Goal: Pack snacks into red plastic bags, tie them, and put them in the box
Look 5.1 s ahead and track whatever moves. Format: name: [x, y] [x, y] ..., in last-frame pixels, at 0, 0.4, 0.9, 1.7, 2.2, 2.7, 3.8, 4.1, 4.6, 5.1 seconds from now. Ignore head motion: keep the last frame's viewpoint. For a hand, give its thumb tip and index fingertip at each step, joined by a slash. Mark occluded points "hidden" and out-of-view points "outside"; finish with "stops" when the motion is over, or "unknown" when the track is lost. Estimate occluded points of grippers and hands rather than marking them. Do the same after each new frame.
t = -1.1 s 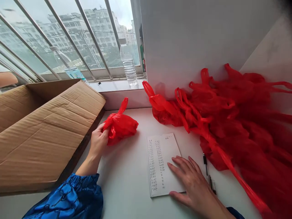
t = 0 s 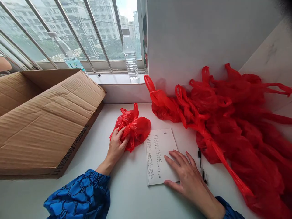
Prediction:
red plastic bag of snacks: [121, 124] [110, 122] [100, 155] [154, 213] [153, 203] [149, 206] [155, 209] [152, 191] [154, 200] [154, 204]
left hand: [129, 134]/[129, 127] [106, 127]/[103, 115] [67, 162]/[88, 157] outside outside [139, 200]/[138, 201] [146, 196]/[148, 203] [125, 166]/[128, 170] [150, 190]/[150, 183] [120, 193]/[115, 200]
right hand: [168, 179]/[165, 157] [169, 179]/[165, 157] [169, 179]/[164, 157] [168, 173]/[165, 154] outside/[162, 199] [164, 208]/[159, 197] unknown

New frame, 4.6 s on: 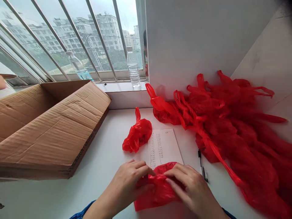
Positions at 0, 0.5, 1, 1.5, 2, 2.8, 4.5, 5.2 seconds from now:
red plastic bag of snacks: [157, 187] [157, 185] [166, 188] [168, 189] [169, 188] [170, 186] [171, 193] [161, 197]
left hand: [154, 183]/[154, 177] [129, 179]/[125, 187] [131, 202]/[133, 211] [137, 215]/[154, 202] [163, 208]/[153, 214] [158, 199]/[153, 206] [150, 214]/[146, 176] [151, 155]/[152, 165]
right hand: [170, 177]/[166, 177] [200, 185]/[198, 176] [183, 207]/[171, 186] [186, 207]/[176, 183] [191, 191]/[179, 183] [191, 188]/[177, 179] unknown

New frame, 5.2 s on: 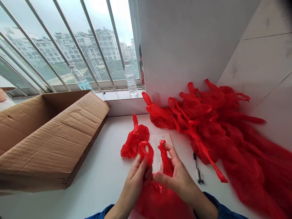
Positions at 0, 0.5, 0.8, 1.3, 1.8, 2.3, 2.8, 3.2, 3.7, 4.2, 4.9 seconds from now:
left hand: [148, 157]/[149, 167] [157, 170]/[155, 165] [151, 165]/[153, 157] [151, 172]/[154, 177] [130, 181]/[134, 179] outside/[161, 184] [162, 214]/[162, 186] [162, 213]/[162, 186] [156, 208]/[161, 187] stops
right hand: [154, 173]/[160, 144] [162, 159]/[159, 157] [162, 169]/[159, 163] [169, 177]/[175, 187] [192, 207]/[195, 214] [170, 196]/[158, 178] [172, 198]/[158, 180] [171, 197]/[158, 180] [171, 197]/[157, 180] [167, 196]/[158, 181] [168, 195]/[158, 181]

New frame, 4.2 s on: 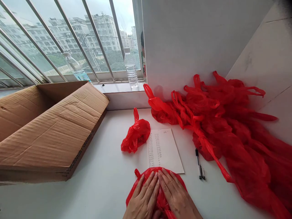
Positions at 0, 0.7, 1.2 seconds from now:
red plastic bag of snacks: [157, 193] [158, 194] [153, 201]
left hand: [155, 203]/[162, 182] [156, 203]/[162, 182] [137, 182]/[140, 167]
right hand: [167, 191]/[158, 176] [168, 191]/[158, 176] outside/[166, 178]

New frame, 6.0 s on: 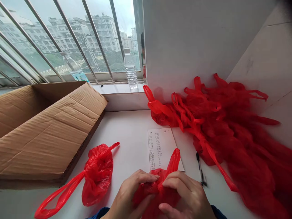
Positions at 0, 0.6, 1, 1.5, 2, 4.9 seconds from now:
red plastic bag of snacks: [98, 175] [98, 175] [98, 175] [97, 175] [109, 170] [137, 202]
red plastic bag of snacks: [159, 192] [160, 190] [159, 193] [174, 182] [180, 167] [182, 173]
left hand: [151, 193]/[157, 181] [154, 196]/[159, 194] [153, 194]/[160, 190] [94, 171]/[87, 158] [107, 163]/[105, 152] unknown
right hand: [164, 202]/[166, 191] [162, 195]/[161, 194] [156, 207]/[156, 179] [181, 183]/[182, 178] [189, 162]/[188, 151] [146, 201]/[142, 198]

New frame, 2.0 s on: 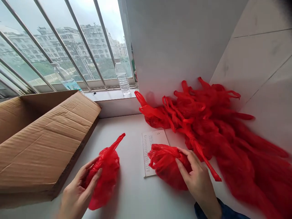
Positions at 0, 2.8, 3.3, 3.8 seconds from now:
red plastic bag of snacks: [104, 176] [133, 206] [133, 210] [141, 215]
open cardboard box: [43, 141] hidden hidden [9, 174]
right hand: [179, 160]/[178, 150] [142, 204]/[138, 202] [143, 206]/[137, 202] [158, 213]/[154, 194]

